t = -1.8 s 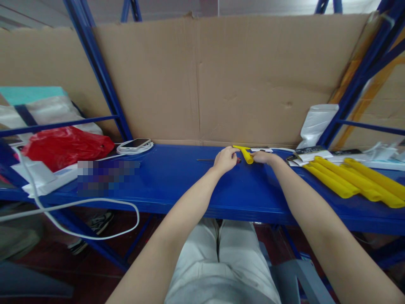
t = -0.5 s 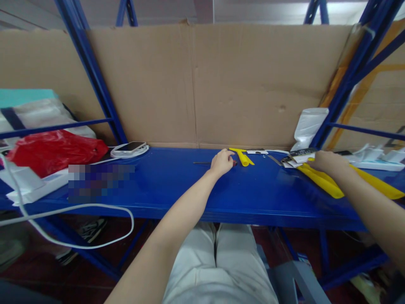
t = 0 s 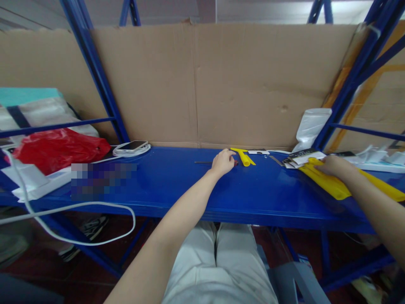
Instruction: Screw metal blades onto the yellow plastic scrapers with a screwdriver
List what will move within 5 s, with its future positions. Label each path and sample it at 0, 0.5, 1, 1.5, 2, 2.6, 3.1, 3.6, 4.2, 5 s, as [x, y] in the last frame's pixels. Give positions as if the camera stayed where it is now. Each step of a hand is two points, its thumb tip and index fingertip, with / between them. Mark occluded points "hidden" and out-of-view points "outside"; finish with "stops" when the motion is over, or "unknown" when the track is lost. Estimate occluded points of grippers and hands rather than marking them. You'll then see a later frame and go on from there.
yellow plastic scraper: [321, 165] [281, 137] [246, 151] [241, 150] [241, 156] [207, 149] [216, 158] [219, 160] [220, 163] [221, 163]
black and white packaging card: [307, 156] [269, 132] [235, 142] [234, 141] [230, 144] [229, 147] [247, 143] [265, 147] [262, 149] [257, 151]
left hand: [230, 157]/[236, 155] [231, 152]/[229, 143] [232, 150]/[233, 147] [231, 146]/[234, 145] [222, 142]/[228, 142] [208, 140]/[209, 141] [216, 152]/[211, 147] [222, 149]/[223, 149] [226, 151]/[226, 151] [226, 151]/[226, 151]
right hand: [312, 165]/[319, 166] [276, 142]/[281, 139] [242, 151]/[243, 151] [237, 151]/[240, 146] [240, 143]/[242, 144] [240, 141]/[244, 146] [256, 142]/[259, 140] [274, 145]/[276, 143] [272, 145]/[270, 143] [264, 148]/[264, 144]

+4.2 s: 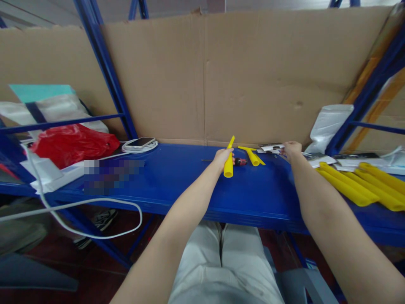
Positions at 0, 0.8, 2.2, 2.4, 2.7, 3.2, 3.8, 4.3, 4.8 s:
red and black screwdriver: [237, 161] [237, 161] [237, 161] [237, 161] [237, 161] [237, 161] [239, 158] [263, 144] [263, 141]
right hand: [283, 143]/[281, 142] [274, 146]/[274, 142] [247, 162]/[243, 161] [253, 161]/[246, 159] [259, 160]/[249, 158] [240, 162]/[239, 160] [240, 158]/[242, 158] [275, 124]/[277, 135] [283, 122]/[281, 134]

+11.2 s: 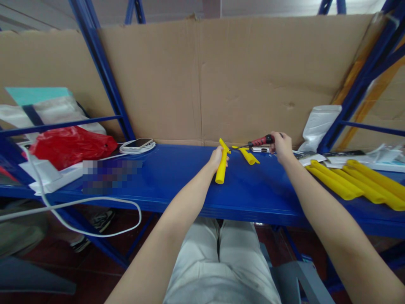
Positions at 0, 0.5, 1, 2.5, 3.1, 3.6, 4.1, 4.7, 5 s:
red and black screwdriver: [258, 142] [258, 141] [258, 142] [245, 152] [235, 164] stops
left hand: [222, 147]/[229, 149] [222, 148]/[230, 149] [223, 148]/[229, 149] [223, 145]/[231, 147] [230, 147]/[236, 149] [235, 148]/[241, 151] [228, 147]/[235, 150] [230, 149]/[238, 152] [232, 148]/[239, 151]
right hand: [269, 130]/[271, 135] [269, 128]/[272, 135] [269, 127]/[271, 135] [252, 141]/[258, 147] [240, 154]/[241, 155] [243, 150]/[244, 151] [265, 146]/[263, 148] [274, 157]/[272, 158] [274, 156]/[272, 157]

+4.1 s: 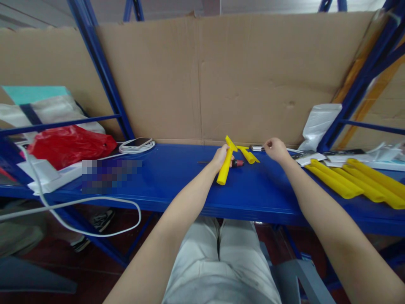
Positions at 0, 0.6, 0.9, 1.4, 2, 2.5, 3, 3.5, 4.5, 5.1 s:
red and black screwdriver: [234, 163] [234, 163] [234, 163] [234, 163] [234, 163] [234, 163] [234, 163] [235, 161] [250, 139] [250, 139]
thin metal scraper blade: hidden hidden hidden [235, 141] [250, 149] [274, 154] [277, 156] [281, 157] hidden hidden
left hand: [228, 147]/[235, 149] [230, 148]/[238, 151] [232, 147]/[239, 151] [236, 149]/[241, 150] [236, 149]/[240, 150] [230, 149]/[234, 150] [229, 151]/[231, 150] [228, 151]/[220, 144] [226, 156]/[219, 148] [228, 157]/[220, 148]
right hand: [265, 146]/[263, 148] [274, 157]/[272, 158] [274, 155]/[272, 156] [258, 138]/[251, 145] [254, 142]/[242, 144] [280, 146]/[269, 148] [273, 142]/[266, 143] [232, 164]/[233, 161] [264, 126]/[263, 134] [263, 126]/[263, 134]

